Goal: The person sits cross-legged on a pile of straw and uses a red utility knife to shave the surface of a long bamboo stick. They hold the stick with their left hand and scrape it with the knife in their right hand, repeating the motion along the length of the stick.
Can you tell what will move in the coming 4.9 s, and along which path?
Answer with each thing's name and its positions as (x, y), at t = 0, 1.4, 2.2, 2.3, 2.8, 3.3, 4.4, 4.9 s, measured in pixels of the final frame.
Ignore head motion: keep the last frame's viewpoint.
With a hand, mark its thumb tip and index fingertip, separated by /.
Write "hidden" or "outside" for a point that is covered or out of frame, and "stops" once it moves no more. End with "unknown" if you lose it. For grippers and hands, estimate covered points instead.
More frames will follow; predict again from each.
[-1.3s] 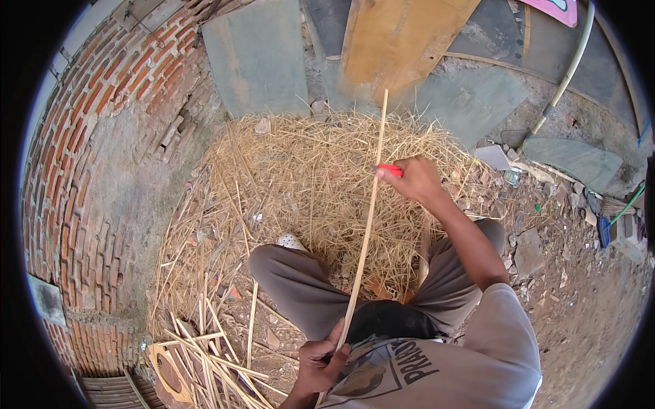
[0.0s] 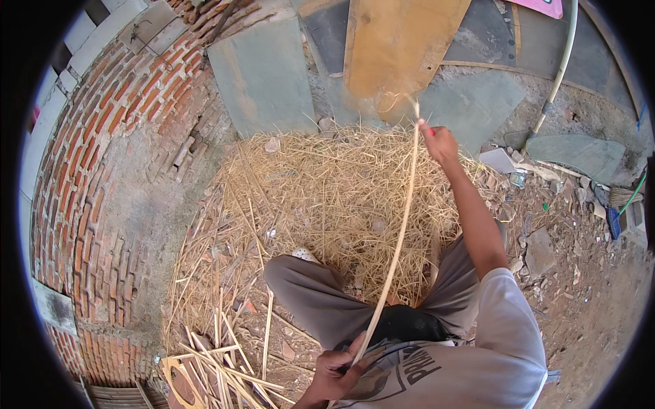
long bamboo stick: (397, 254) (360, 255) (382, 259) (404, 261) (350, 256) (358, 254) (374, 256) (369, 244)
red utility knife: (430, 132) (383, 191) (413, 148) (435, 137) (374, 224) (378, 218) (406, 146) hidden
left hand: (361, 358)/(363, 333) (351, 342)/(351, 314) (360, 358)/(362, 330) (363, 364)/(368, 337) (343, 338)/(342, 314) (348, 341)/(346, 314) (356, 354)/(354, 328) (350, 345)/(352, 323)
right hand: (415, 123)/(429, 146) (370, 202)/(397, 202) (403, 144)/(422, 159) (420, 130)/(433, 152) (362, 230)/(386, 223) (365, 228)/(390, 218) (392, 148)/(415, 154) (431, 132)/(447, 158)

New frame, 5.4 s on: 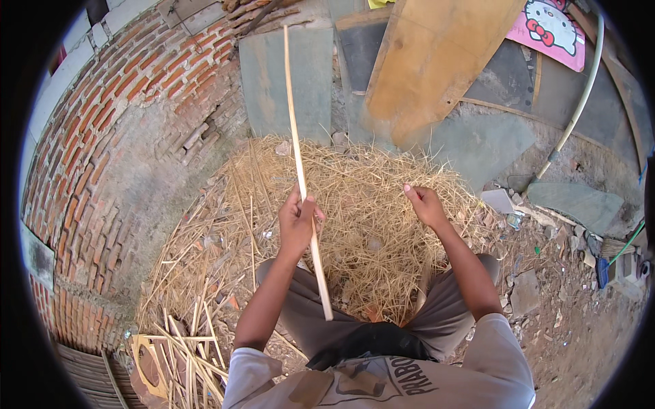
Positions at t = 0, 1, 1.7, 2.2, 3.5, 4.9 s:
long bamboo stick: (302, 184) (271, 171) (310, 256) (363, 260) (366, 265) (355, 257)
red utility knife: hidden (401, 205) (416, 203) (418, 192) (406, 194) (373, 233)
left hand: (309, 199)/(303, 181) (347, 190)/(349, 183) (307, 268)/(306, 257) (357, 277)/(368, 277) (355, 291)/(369, 284) (349, 298)/(354, 287)
right hand: (404, 187)/(416, 207) (389, 212)/(400, 209) (418, 207)/(416, 197) (400, 195)/(399, 196) (390, 199)/(391, 208) (365, 241)/(391, 229)

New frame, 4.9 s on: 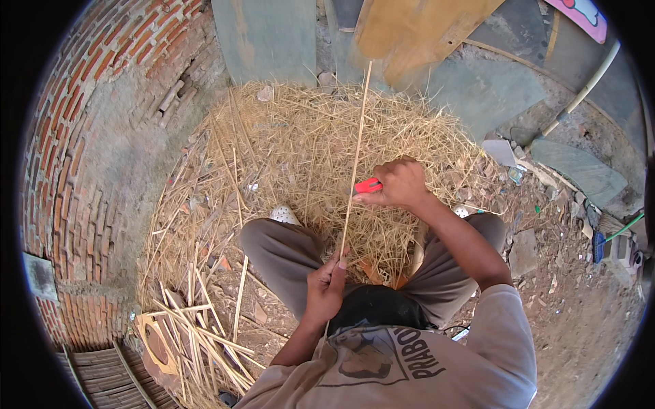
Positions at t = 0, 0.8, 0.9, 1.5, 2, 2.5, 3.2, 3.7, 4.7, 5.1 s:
long bamboo stick: (348, 215) (353, 225) (370, 215) (369, 211) (349, 208) (368, 212) (396, 247) (334, 215) (357, 225) (363, 245)
red utility knife: (368, 186) (470, 118) (473, 127) (403, 157) (375, 206) (396, 168) (468, 109) (358, 217) (388, 156) (432, 122)
left hand: (343, 264)/(347, 250) (342, 294)/(349, 281) (345, 281)/(352, 267) (348, 283)/(353, 267) (338, 273)/(342, 259) (350, 281)/(351, 265) (350, 320)/(356, 312) (326, 254)/(337, 245) (344, 289)/(351, 276) (339, 307)/(347, 296)
right hand: (360, 196)/(390, 181) (459, 105)/(474, 122) (465, 116)/(479, 135) (392, 167)/(417, 164) (367, 219)/(390, 201) (384, 179)/(407, 173) (458, 104)/(469, 120) (346, 228)/(374, 211) (379, 157)/(404, 158) (416, 115)/(430, 139)

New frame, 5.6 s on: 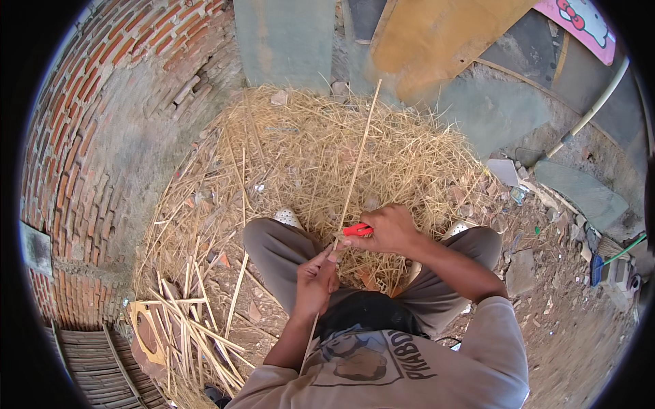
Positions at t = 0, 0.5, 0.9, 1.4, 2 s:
long bamboo stick: (341, 223) (344, 219) (342, 220) (358, 236) (328, 234)
red utility knife: (357, 230) (355, 232) (360, 215) (392, 162) (465, 129)
left hand: (333, 253)/(341, 242) (335, 254)/(343, 242) (339, 256)/(344, 243) (346, 279)/(353, 267) (323, 283)/(334, 274)
right hand: (346, 246)/(375, 230) (345, 247)/(374, 229) (350, 227)/(380, 212) (376, 174)/(403, 170) (454, 112)/(467, 131)

